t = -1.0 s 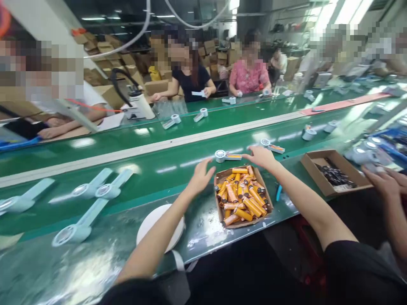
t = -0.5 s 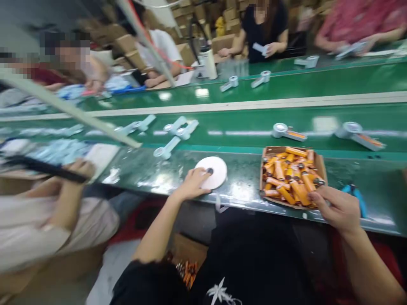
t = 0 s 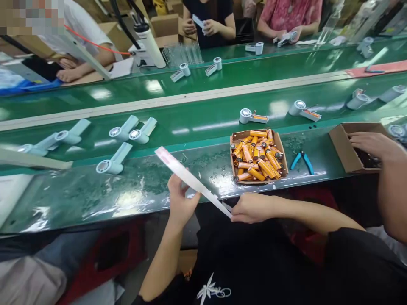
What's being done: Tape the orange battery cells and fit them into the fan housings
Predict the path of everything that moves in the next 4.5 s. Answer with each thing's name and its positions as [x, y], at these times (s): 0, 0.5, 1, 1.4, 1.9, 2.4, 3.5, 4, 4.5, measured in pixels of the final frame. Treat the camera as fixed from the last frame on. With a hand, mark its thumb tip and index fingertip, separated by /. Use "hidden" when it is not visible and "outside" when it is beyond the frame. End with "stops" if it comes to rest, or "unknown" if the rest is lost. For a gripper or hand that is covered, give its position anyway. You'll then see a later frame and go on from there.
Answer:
white tape roll: [188, 176] [208, 170] [213, 170] [215, 171] [212, 172] [212, 174] [220, 195] [192, 177] [192, 177]
light blue fan housing: [143, 132] [143, 132] [143, 132] [143, 132] [143, 132] [143, 132] [143, 132] [168, 119] [204, 120]
orange battery cell: hidden [248, 153] [253, 166] [246, 166] [245, 167] [252, 163] hidden hidden hidden
left hand: [201, 188]/[187, 172] [215, 189]/[209, 172] [217, 190]/[216, 176] [217, 191]/[216, 177] [216, 192]/[215, 178] [215, 192]/[216, 178] [226, 216]/[222, 195] [181, 126]/[175, 121] [207, 119]/[207, 118]
right hand: [229, 226]/[237, 221] [246, 158]/[248, 148] [257, 164]/[253, 158] [252, 169]/[239, 166] [244, 169]/[239, 170] [250, 166]/[250, 164] unknown

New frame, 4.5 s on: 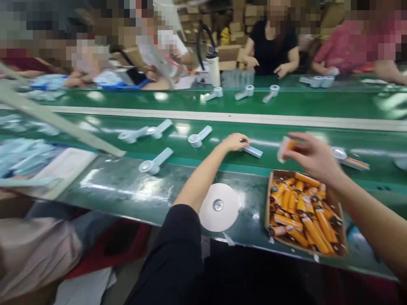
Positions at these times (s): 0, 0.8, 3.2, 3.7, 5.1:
white tape roll: [219, 207] [219, 207] [228, 206] [241, 208] hidden
light blue fan housing: [250, 149] [259, 150] [307, 152] stops
orange battery cell: hidden [265, 146] hidden [323, 156] [323, 156]
orange battery cell: hidden hidden hidden [284, 226] [357, 234]
left hand: [248, 143]/[248, 142] [256, 142]/[256, 143] [226, 222]/[228, 208] [231, 224]/[242, 215] unknown

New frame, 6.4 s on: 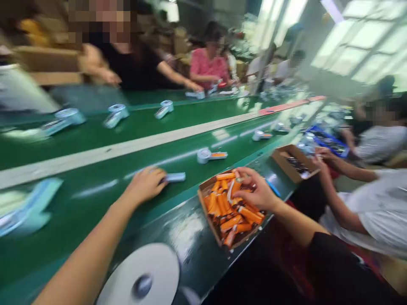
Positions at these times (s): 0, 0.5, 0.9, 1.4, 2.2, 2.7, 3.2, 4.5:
white tape roll: [141, 282] [141, 282] [141, 282] [141, 282] [140, 294] [168, 287] hidden [217, 246]
light blue fan housing: [170, 177] [170, 177] [175, 176] [178, 175] [184, 166] stops
orange battery cell: [234, 187] [179, 165] [186, 170] [189, 168] [193, 165] stops
orange battery cell: hidden hidden hidden hidden hidden hidden [234, 226] [250, 226]
left hand: [166, 183]/[166, 184] [170, 168]/[170, 170] [171, 165]/[174, 168] [173, 161]/[176, 164] [161, 297]/[154, 272] outside/[159, 297] unknown
right hand: [231, 197]/[231, 175] [178, 170]/[171, 164] [186, 175]/[182, 171] [182, 179]/[180, 174] [281, 228]/[278, 229] outside [233, 232]/[228, 223] [250, 245]/[233, 222]

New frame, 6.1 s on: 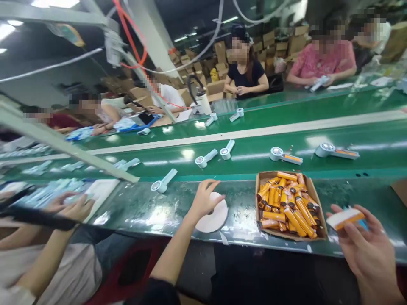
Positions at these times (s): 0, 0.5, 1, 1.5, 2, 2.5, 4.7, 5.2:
white tape roll: [212, 213] [210, 208] [210, 208] [210, 208] [210, 208] hidden hidden [201, 202]
light blue fan housing: [227, 150] [245, 149] [254, 158] [261, 160] [260, 154] [273, 163] stops
orange battery cell: [347, 219] [295, 178] [264, 152] [264, 155] hidden hidden hidden hidden
left hand: [223, 193]/[223, 181] [245, 151]/[242, 147] [255, 159]/[254, 158] [260, 151]/[261, 153] [262, 154]/[261, 150] [224, 209]/[225, 202] unknown

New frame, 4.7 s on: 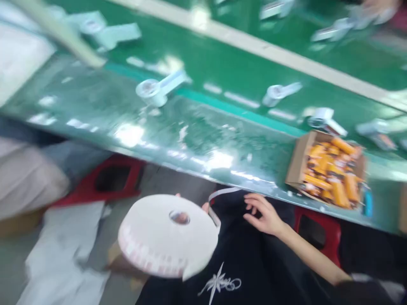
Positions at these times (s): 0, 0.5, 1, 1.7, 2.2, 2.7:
white tape roll: hidden [226, 139] [240, 139] [279, 166] [288, 171] [295, 172]
orange battery cell: hidden hidden [328, 143] [384, 188] [378, 192] [349, 188]
right hand: [245, 217]/[242, 201] [275, 223]/[272, 212] [326, 147]/[330, 141] [394, 202]/[385, 182] [377, 203]/[386, 189] [345, 199]/[350, 179]

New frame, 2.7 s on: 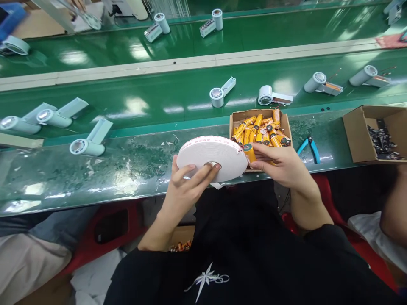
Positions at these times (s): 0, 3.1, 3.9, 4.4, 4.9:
white tape roll: [212, 159] [180, 160] stops
light blue fan housing: [222, 92] [222, 92] [263, 100] [268, 98] [271, 102]
orange battery cell: [250, 153] [298, 141] [303, 100] [279, 93] [276, 99]
left hand: [203, 175]/[221, 168] [259, 123]/[260, 122] [261, 97]/[262, 98] [267, 90]/[267, 92] [274, 87]/[273, 91]
right hand: [252, 164]/[246, 146] [288, 149]/[325, 131] [295, 109]/[306, 90] [277, 101]/[270, 92] [278, 104]/[270, 98]

